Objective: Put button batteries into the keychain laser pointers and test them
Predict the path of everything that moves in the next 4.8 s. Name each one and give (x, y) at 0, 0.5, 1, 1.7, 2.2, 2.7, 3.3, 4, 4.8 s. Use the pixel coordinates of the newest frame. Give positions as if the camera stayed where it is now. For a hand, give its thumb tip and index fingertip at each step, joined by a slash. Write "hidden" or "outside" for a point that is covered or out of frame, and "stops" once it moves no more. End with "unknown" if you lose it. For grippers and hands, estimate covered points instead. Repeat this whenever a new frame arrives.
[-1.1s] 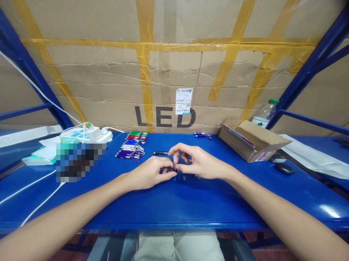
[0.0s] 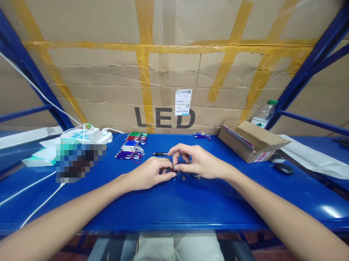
black laser pointer body: (170, 170) (169, 170) (169, 170) (169, 170) (167, 168) (163, 164) (163, 164) (166, 166) (166, 166)
silver button battery: (183, 178) (183, 178) (183, 178) (183, 178) (183, 178) (183, 178) (180, 162) (174, 163) (174, 163)
left hand: (176, 174)/(172, 178) (176, 174)/(174, 177) (176, 174)/(175, 177) (175, 173)/(173, 175) (173, 171)/(176, 169) (169, 165)/(169, 166) (169, 164)/(169, 165) (171, 167)/(173, 167) (171, 167)/(175, 166)
right hand: (175, 168)/(169, 157) (175, 168)/(169, 157) (175, 167)/(169, 157) (175, 168)/(169, 156) (182, 158)/(173, 149) (186, 178)/(183, 171) (184, 164)/(182, 160) (178, 163)/(176, 156) (178, 159)/(174, 153)

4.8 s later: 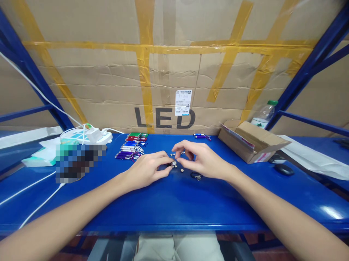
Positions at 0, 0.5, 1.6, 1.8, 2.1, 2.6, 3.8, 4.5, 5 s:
black laser pointer body: (166, 166) (166, 166) (166, 168) (166, 168) (167, 168) (167, 167) (166, 166) (165, 161) (166, 159)
silver button battery: (182, 170) (182, 171) (175, 165) (175, 165) (176, 165) (175, 163) hidden hidden hidden
silver laser pointer end cap: (198, 178) (198, 178) (198, 178) (198, 178) (198, 178) (198, 178) (175, 160) (173, 158) (173, 156)
left hand: (171, 167)/(175, 166) (171, 168)/(174, 167) (171, 169)/(173, 169) (171, 169)/(173, 168) (171, 169)/(173, 169) (171, 168)/(174, 167) (171, 168)/(172, 168) (171, 162)/(171, 162) (170, 160)/(172, 160)
right hand: (178, 159)/(174, 154) (185, 172)/(179, 167) (178, 165)/(171, 156) (178, 165)/(171, 156) (178, 165)/(171, 156) (188, 167)/(190, 168) (177, 160)/(175, 160) (178, 156)/(175, 157) (178, 155)/(173, 148)

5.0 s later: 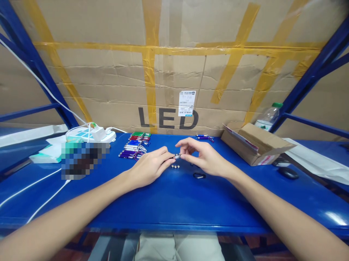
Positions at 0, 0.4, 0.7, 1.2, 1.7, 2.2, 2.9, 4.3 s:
left hand: (173, 160)/(175, 161) (173, 162)/(174, 162) (173, 161)/(175, 158) (172, 159)/(173, 156) (170, 157)/(175, 151) (171, 157)/(175, 151) (171, 159)/(174, 154) (174, 160)/(173, 157)
right hand: (182, 155)/(177, 149) (181, 156)/(176, 149) (180, 158)/(175, 149) (178, 158)/(176, 150) (178, 157)/(182, 153) (177, 153)/(181, 154) (176, 152)/(181, 159) (173, 153)/(183, 161)

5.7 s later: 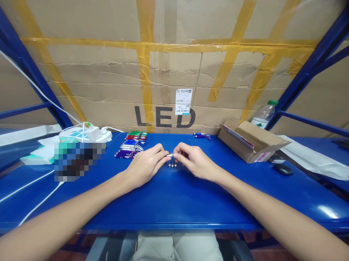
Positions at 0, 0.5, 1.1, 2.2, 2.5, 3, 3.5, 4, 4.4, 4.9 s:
black carabiner clip: (195, 174) (195, 174) (195, 174) (195, 174) (195, 174) (195, 174) (194, 173) (185, 175) (182, 174) (181, 174)
right hand: (174, 154)/(176, 159) (170, 154)/(175, 159) (171, 157)/(177, 158) (174, 153)/(176, 158) (175, 153)/(176, 158) (175, 153)/(177, 157) (198, 178)/(199, 172) (189, 178)/(186, 173) (186, 178)/(187, 175) (187, 176)/(187, 179)

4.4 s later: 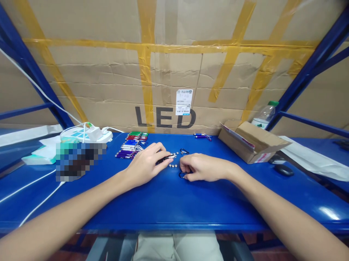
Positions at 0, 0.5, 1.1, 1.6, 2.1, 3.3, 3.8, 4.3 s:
black carabiner clip: (183, 175) (182, 175) (181, 169) (184, 171) (184, 166) (184, 164) (184, 162) (183, 154)
right hand: (187, 178)/(188, 175) (188, 176)/(188, 179) (184, 169)/(187, 171) (187, 175)/(187, 172) (188, 167)/(184, 171) (185, 164)/(188, 166) (185, 164)/(184, 164) (183, 158)/(179, 156)

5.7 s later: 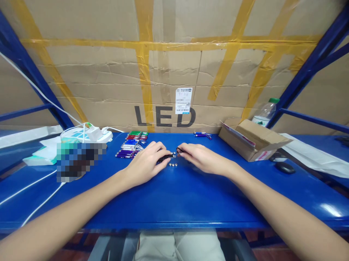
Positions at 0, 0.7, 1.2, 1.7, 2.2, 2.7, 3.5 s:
black carabiner clip: (179, 150) (177, 152) (175, 154) (176, 155) (178, 159) (182, 164) (182, 164)
right hand: (180, 154)/(179, 157) (178, 155)/(179, 160) (178, 154)/(181, 161) (178, 156)/(176, 160) (180, 157)/(180, 163) (183, 163)/(188, 166) (184, 164)/(190, 169)

